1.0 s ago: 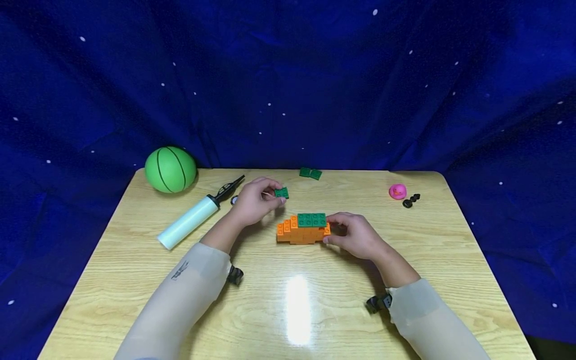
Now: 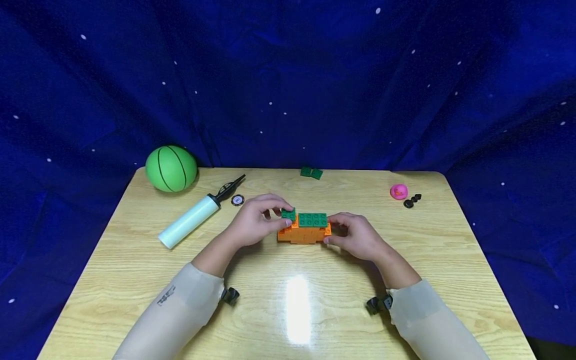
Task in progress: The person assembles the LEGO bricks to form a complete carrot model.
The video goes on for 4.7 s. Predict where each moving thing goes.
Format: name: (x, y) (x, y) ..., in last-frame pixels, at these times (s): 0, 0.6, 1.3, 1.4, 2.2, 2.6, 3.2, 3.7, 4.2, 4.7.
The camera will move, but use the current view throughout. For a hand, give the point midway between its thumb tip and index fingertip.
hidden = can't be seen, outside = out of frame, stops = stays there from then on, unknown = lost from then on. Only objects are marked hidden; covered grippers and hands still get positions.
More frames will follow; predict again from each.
left hand: (295, 215) (298, 222) (300, 220) (300, 219) (301, 220) (301, 217) (294, 208) (290, 194) (291, 186) (294, 182)

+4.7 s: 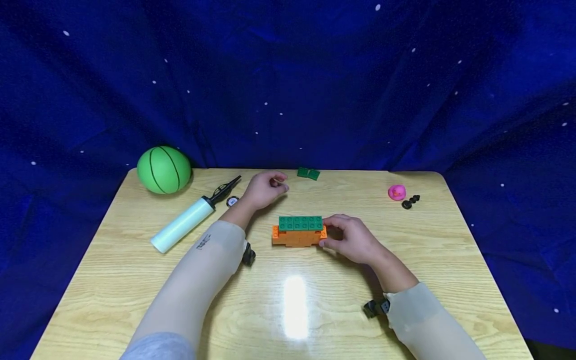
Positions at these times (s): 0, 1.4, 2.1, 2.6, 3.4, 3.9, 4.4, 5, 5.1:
small green LEGO brick: (302, 172) (302, 174) (295, 188) (293, 192) (292, 193) (288, 193) (280, 199) (277, 212) (277, 212)
left hand: (291, 183) (305, 179) (298, 190) (298, 190) (298, 190) (294, 191) (287, 197) (284, 212) (284, 214)

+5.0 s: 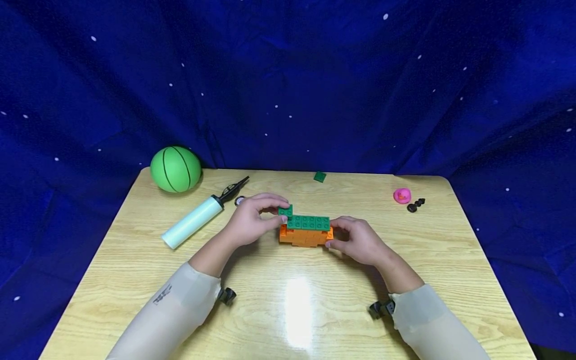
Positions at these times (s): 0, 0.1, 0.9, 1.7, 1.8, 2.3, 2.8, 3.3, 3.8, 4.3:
left hand: (291, 212) (291, 213) (294, 220) (294, 219) (294, 220) (294, 220) (293, 221) (290, 229) (291, 233) (289, 235)

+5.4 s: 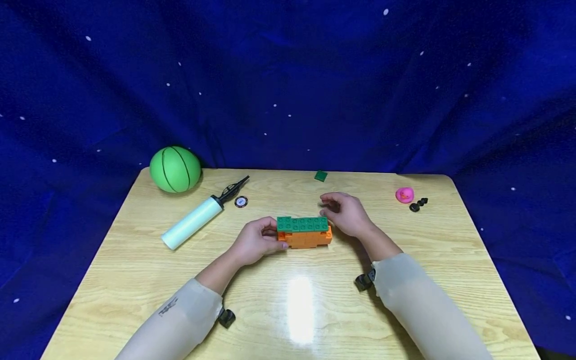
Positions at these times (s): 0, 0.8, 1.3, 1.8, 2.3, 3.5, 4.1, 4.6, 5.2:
small green LEGO brick: (320, 176) (320, 176) (321, 176) (320, 177) (323, 180) (328, 190) (328, 204) (328, 220) (328, 226)
right hand: (323, 203) (323, 186) (322, 177) (322, 175) (326, 178) (330, 189) (330, 203) (330, 218) (328, 223)

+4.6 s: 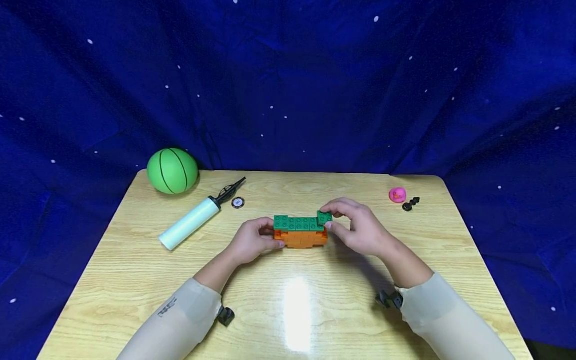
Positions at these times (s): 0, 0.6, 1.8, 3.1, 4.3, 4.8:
small green LEGO brick: (291, 224) (291, 224) (291, 224) (291, 224) (291, 220) (291, 212)
small green LEGO brick: (281, 222) (281, 222) (281, 222) (281, 222) (282, 216) (283, 209)
right hand: (326, 217) (324, 221) (322, 222) (326, 236) (325, 232) (326, 228)

